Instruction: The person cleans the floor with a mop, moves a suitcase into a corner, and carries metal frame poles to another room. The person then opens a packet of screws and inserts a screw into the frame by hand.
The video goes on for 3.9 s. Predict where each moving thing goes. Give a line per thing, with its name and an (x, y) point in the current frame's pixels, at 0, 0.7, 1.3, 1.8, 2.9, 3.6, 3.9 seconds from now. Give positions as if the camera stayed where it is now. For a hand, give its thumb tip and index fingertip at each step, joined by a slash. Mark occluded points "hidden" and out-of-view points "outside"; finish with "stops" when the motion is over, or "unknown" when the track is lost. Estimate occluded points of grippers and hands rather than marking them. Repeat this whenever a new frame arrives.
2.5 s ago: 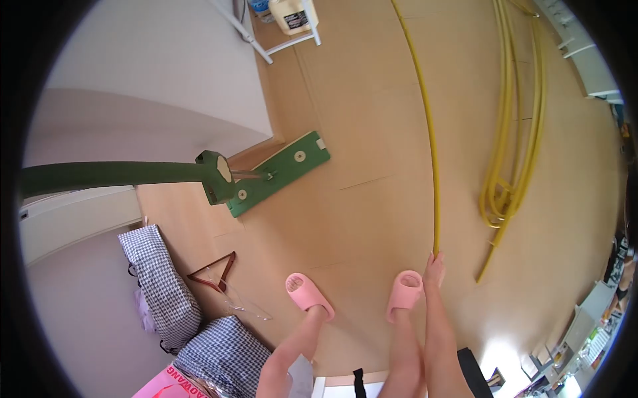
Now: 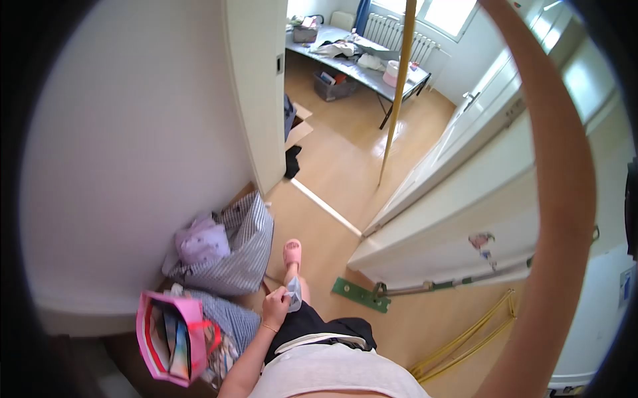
thin yellow metal pole: hidden (395, 115) (424, 96) (437, 85) (440, 117) (444, 119) (446, 120)
plastic packet of screws: hidden (311, 145) (372, 93) (386, 70) (403, 72) (407, 75) (407, 77)

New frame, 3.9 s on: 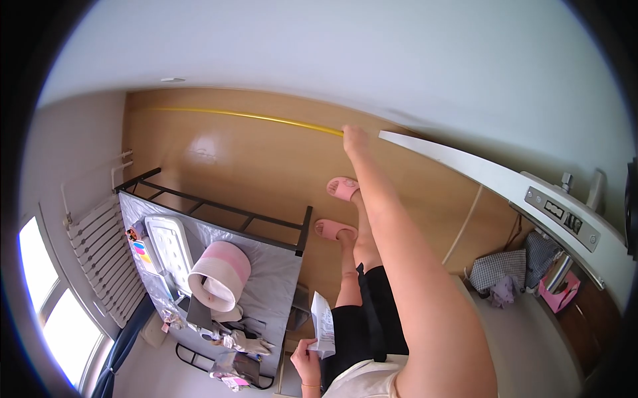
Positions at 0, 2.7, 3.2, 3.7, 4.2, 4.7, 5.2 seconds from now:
thin yellow metal pole: (254, 116) (567, 346) (591, 321) (617, 254) (614, 188) (612, 162) (614, 142)
plastic packet of screws: (323, 325) (514, 336) (563, 302) (584, 271) (601, 221) (609, 188) (611, 174)
left hand: (311, 349)/(314, 343) (517, 333)/(518, 332) (563, 301)/(564, 300) (584, 271)/(584, 269) (601, 221)/(600, 219) (609, 188)/(609, 186) (612, 176)/(611, 175)

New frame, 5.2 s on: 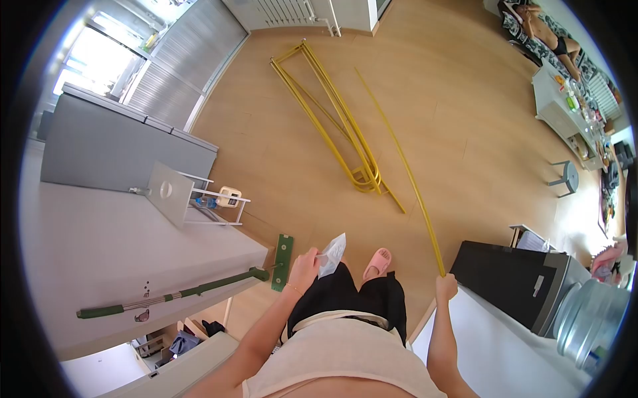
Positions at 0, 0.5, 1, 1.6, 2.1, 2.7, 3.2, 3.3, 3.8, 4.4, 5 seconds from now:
thin yellow metal pole: (407, 169) (381, 139) (374, 119) (391, 153) (389, 153) (371, 122) stops
thick yellow pole with end brackets: (341, 114) (341, 114) (341, 114) (341, 114) (341, 114) (348, 131) (345, 132) (343, 131) (332, 108) (329, 93) (335, 92)
plastic packet of screws: (332, 255) (311, 212) (303, 173) (345, 219) (354, 197) (345, 202) (338, 212) (341, 215) (326, 215) (310, 200) (298, 194)
left hand: (319, 258)/(319, 256) (303, 212)/(302, 211) (297, 175)/(295, 177) (338, 223)/(336, 225) (352, 200)/(351, 201) (337, 206)/(335, 203) (332, 216)/(331, 217) (333, 219)/(331, 220) (320, 220)/(319, 218) (307, 203)/(307, 204) (296, 196)/(295, 197)
right hand: (443, 276)/(444, 278) (420, 247)/(423, 252) (411, 221)/(413, 219) (415, 214)/(415, 215) (414, 215)/(414, 217) (363, 170)/(367, 167) (355, 167)/(360, 163) (349, 160)/(353, 160) (347, 155)/(350, 152) (363, 146)/(369, 144) (394, 171)/(399, 166)

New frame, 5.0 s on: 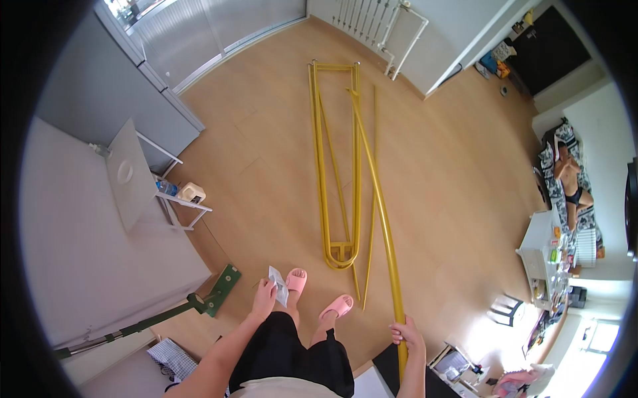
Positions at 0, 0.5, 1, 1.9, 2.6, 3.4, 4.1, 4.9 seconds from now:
thin yellow metal pole: (374, 204) (374, 204) (374, 204) (374, 204) (374, 204) (374, 204) (368, 253) (362, 235)
thin yellow metal pole: (337, 184) (337, 184) (337, 184) (337, 184) (337, 184) (337, 184) (338, 224) (332, 197)
thick yellow pole with end brackets: (385, 219) (418, 255) (439, 279) (419, 275) (396, 280) (379, 286) (404, 235) (404, 235)
yellow U-shaped metal frames: (338, 164) (338, 164) (338, 164) (338, 164) (338, 164) (338, 164) (325, 218) (320, 212)
plastic packet of screws: (278, 286) (309, 297) (313, 317) (317, 317) (314, 302) (322, 297) (334, 272) (321, 286)
left hand: (275, 288)/(274, 287) (305, 297)/(303, 295) (311, 315)/(307, 314) (313, 317)/(309, 317) (311, 306)/(307, 305) (318, 300)/(315, 299) (333, 264)/(334, 259) (322, 277)/(320, 277)
right hand: (390, 327)/(397, 322) (401, 357)/(408, 352) (417, 350)/(422, 347) (392, 337)/(396, 336) (372, 333)/(376, 331) (359, 315)/(365, 314) (354, 283)/(366, 279) (352, 287)/(351, 284)

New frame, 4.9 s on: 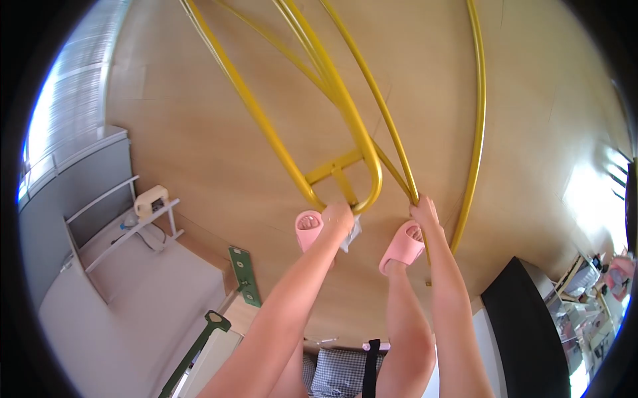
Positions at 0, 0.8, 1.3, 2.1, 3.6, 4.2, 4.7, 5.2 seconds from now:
thin yellow metal pole: (299, 65) outside hidden outside hidden hidden hidden (55, 119)
yellow U-shaped metal frames: (289, 99) (146, 73) (156, 186) (220, 380) (88, 374) hidden hidden hidden
plastic packet of screws: (351, 235) (204, 378) outside outside hidden hidden hidden hidden
left hand: (346, 218)/(344, 216) (185, 378)/(188, 360) outside/(247, 394) outside unknown
right hand: (415, 204)/(412, 197) outside outside unknown

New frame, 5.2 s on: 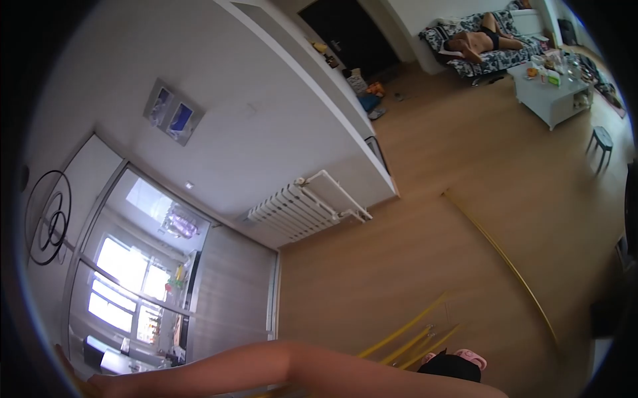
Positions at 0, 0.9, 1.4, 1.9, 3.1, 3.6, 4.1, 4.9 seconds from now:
thin yellow metal pole: (399, 331) (236, 317) (176, 313) (176, 323) (229, 352) (234, 355) (243, 388) hidden
thin yellow metal pole: (404, 348) (278, 337) (206, 315) (195, 323) hidden hidden hidden hidden
yellow U-shaped metal frames: (384, 363) (190, 338) (165, 340) (167, 356) (207, 379) (208, 376) outside outside
plastic packet of screws: hidden hidden (256, 395) (258, 388) outside (269, 389) outside outside
left hand: (198, 357)/(180, 331) (201, 354)/(182, 337) (229, 376)/(202, 361) (236, 350)/(234, 352) (242, 378)/(229, 370) (243, 368)/(231, 369) (250, 389)/(243, 387) unknown

